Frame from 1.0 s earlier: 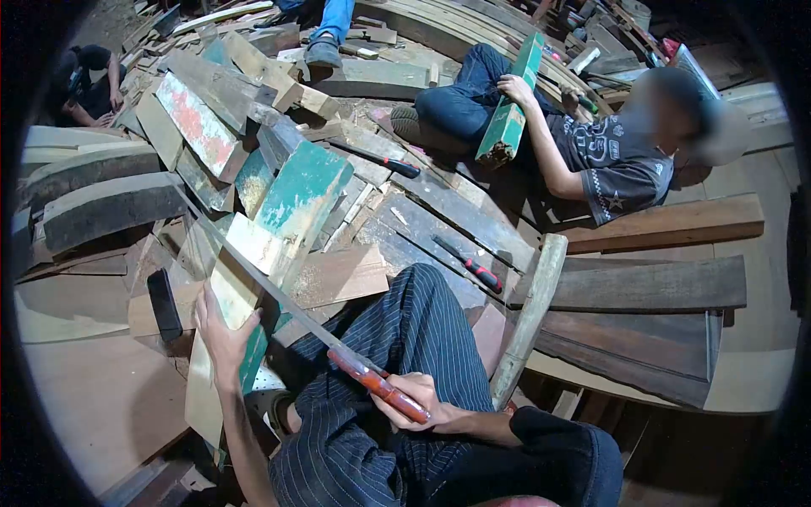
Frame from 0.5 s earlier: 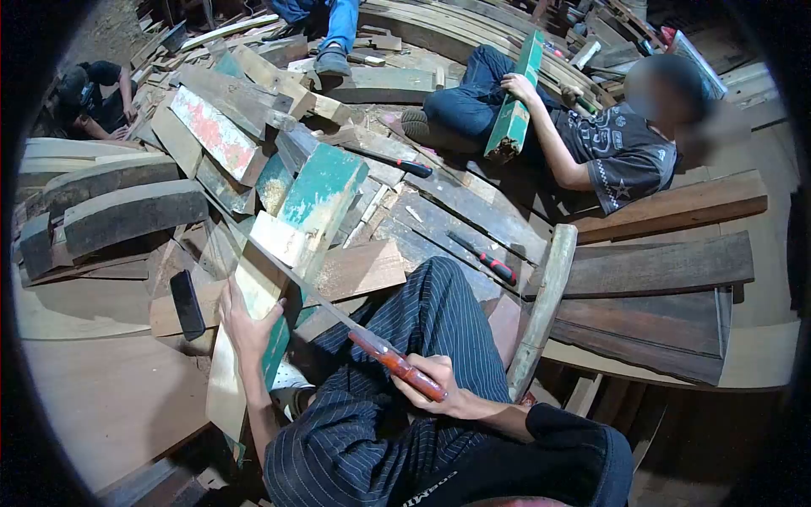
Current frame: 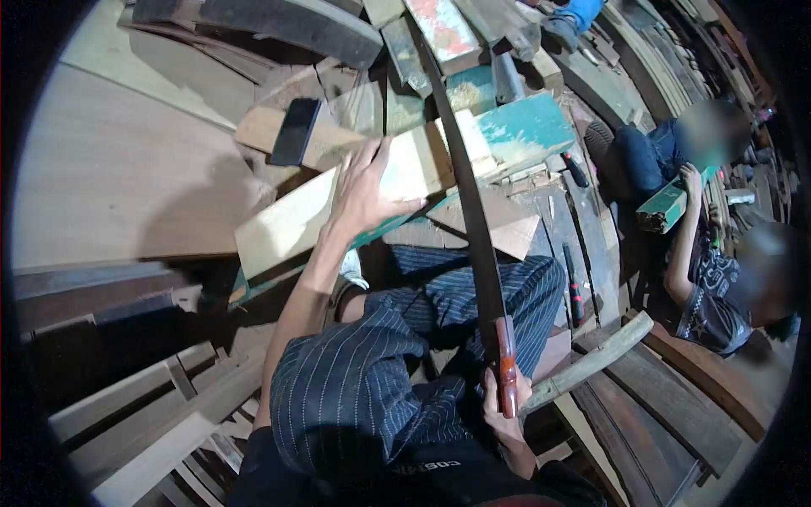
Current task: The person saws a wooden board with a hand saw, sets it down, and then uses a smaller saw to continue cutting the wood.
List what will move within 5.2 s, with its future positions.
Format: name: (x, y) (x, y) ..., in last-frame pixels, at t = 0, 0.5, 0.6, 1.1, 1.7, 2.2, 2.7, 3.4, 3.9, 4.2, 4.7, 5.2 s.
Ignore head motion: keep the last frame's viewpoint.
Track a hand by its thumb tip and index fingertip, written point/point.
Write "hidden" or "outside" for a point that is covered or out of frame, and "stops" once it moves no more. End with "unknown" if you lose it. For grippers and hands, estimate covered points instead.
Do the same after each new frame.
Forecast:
hand saw with red-brown handle: (482, 253) (480, 223) (491, 242) (468, 181) (462, 184) (467, 178) (476, 256) (465, 186) (477, 204) (466, 192) (472, 195) (477, 244)
right hand: (486, 366)/(493, 358) (478, 328)/(484, 319) (488, 367)/(494, 358) (474, 288)/(481, 278) (463, 289)/(471, 274) (467, 283)/(473, 273) (477, 364)/(485, 349) (468, 289)/(486, 279) (481, 306)/(496, 302) (473, 294)/(489, 295) (476, 296)/(488, 295) (484, 347)/(497, 345)

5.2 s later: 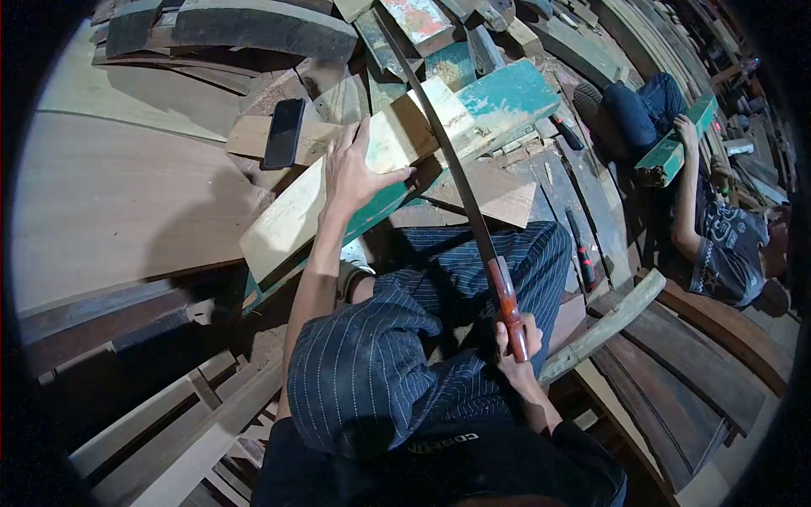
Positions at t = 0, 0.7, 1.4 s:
hand saw with red-brown handle: (473, 215) (502, 214) (474, 211)
left hand: (408, 175)/(365, 119) (402, 187)/(383, 133) (399, 192)/(383, 137)
right hand: (493, 317)/(506, 314) (531, 330)/(546, 327) (493, 301)/(512, 293)

